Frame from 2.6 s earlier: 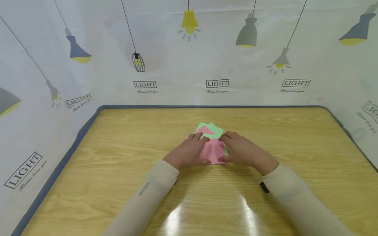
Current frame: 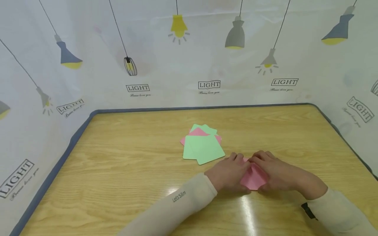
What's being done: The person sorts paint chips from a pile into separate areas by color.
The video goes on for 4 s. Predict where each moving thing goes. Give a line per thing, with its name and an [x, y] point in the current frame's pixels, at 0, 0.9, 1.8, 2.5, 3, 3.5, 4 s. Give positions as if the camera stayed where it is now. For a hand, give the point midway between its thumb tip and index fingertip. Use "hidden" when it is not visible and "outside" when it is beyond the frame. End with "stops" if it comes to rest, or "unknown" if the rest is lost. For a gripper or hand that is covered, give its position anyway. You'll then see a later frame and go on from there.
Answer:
left hand: [248, 176] [227, 156] [202, 151] stops
right hand: [249, 172] [236, 162] [209, 148] [209, 148] [207, 150] stops

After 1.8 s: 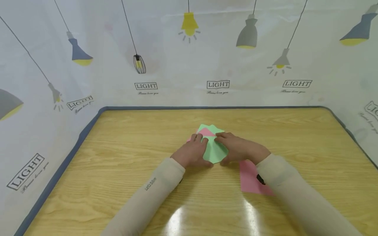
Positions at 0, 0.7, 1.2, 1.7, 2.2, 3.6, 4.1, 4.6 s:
green paint chip: [215, 149] [215, 150] [215, 150] [215, 151] [213, 150] [177, 169] [170, 178] [167, 179]
left hand: [209, 151] [209, 152] [210, 151] [210, 151] [209, 152] [177, 170] [171, 178] [168, 179]
right hand: [216, 149] [216, 149] [215, 151] [214, 151] [213, 150] [180, 170] [176, 178] [175, 178]

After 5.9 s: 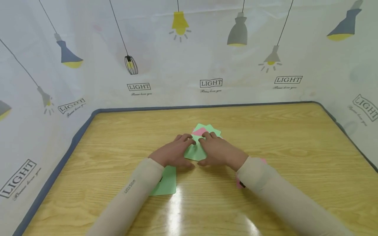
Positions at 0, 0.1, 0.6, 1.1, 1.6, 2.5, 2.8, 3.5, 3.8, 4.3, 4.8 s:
green paint chip: [197, 149] [198, 149] [200, 148] [201, 148] [201, 148] [171, 164] [166, 171] [163, 178] stops
left hand: [196, 153] [198, 153] [202, 151] [203, 151] [201, 149] [173, 167] [170, 173] [166, 180] [166, 180] [166, 179] [173, 168]
right hand: [199, 151] [200, 151] [202, 149] [202, 146] [201, 145] [173, 163] [170, 169] [167, 176] [168, 176] [168, 176] [175, 166]

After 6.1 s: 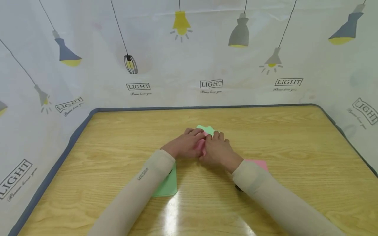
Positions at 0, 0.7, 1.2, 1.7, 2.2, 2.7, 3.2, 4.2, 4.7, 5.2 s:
pink paint chip: [201, 144] [201, 148] [198, 155] [198, 155] [201, 153] [209, 150] [227, 152] [257, 171] [258, 176] [255, 176]
left hand: [206, 141] [204, 146] [205, 145] [203, 147] [203, 151] [209, 149] [225, 152] [250, 169] [253, 174] [242, 166]
right hand: [204, 146] [205, 148] [205, 153] [204, 154] [205, 151] [208, 149] [226, 152] [249, 167] [251, 171] [249, 172]

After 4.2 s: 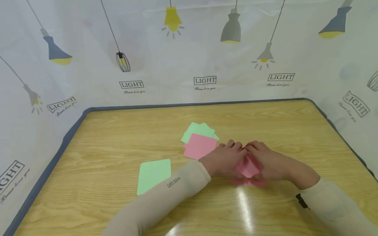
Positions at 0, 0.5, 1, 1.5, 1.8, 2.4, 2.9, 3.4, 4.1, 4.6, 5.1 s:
pink paint chip: [248, 166] [250, 171] [245, 171] [244, 180] stops
pink paint chip: [201, 147] [201, 147] [201, 147] [201, 147] [204, 149] [201, 150] [202, 150] [206, 149] [223, 151] [242, 162] [246, 168]
left hand: [244, 164] [247, 169] [236, 162] [217, 153] [207, 152] [205, 150] [204, 148] [207, 147] [221, 149] [236, 160] [241, 167]
right hand: [242, 162] [244, 166] [243, 167] [225, 150] [215, 150] [206, 150] [206, 150] [206, 148] [223, 150] [240, 159] [243, 165]

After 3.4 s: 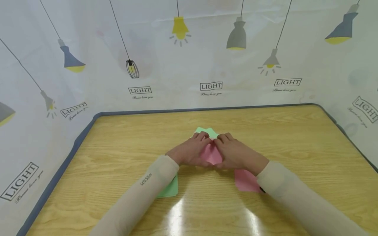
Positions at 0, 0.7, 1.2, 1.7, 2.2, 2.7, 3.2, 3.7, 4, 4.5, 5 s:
pink paint chip: [212, 153] [229, 156] [249, 166] [253, 173] [252, 176] [249, 174] stops
green paint chip: [203, 132] [203, 132] [203, 132] [203, 132] [203, 132] [203, 132] [203, 132] [191, 140] [191, 138] [192, 138] [195, 141]
left hand: [213, 151] [227, 154] [243, 165] [248, 172] [248, 173] [234, 161] [209, 142] [204, 141] stops
right hand: [213, 152] [229, 155] [247, 164] [250, 170] [249, 172] [244, 169] [220, 143] [205, 142] stops

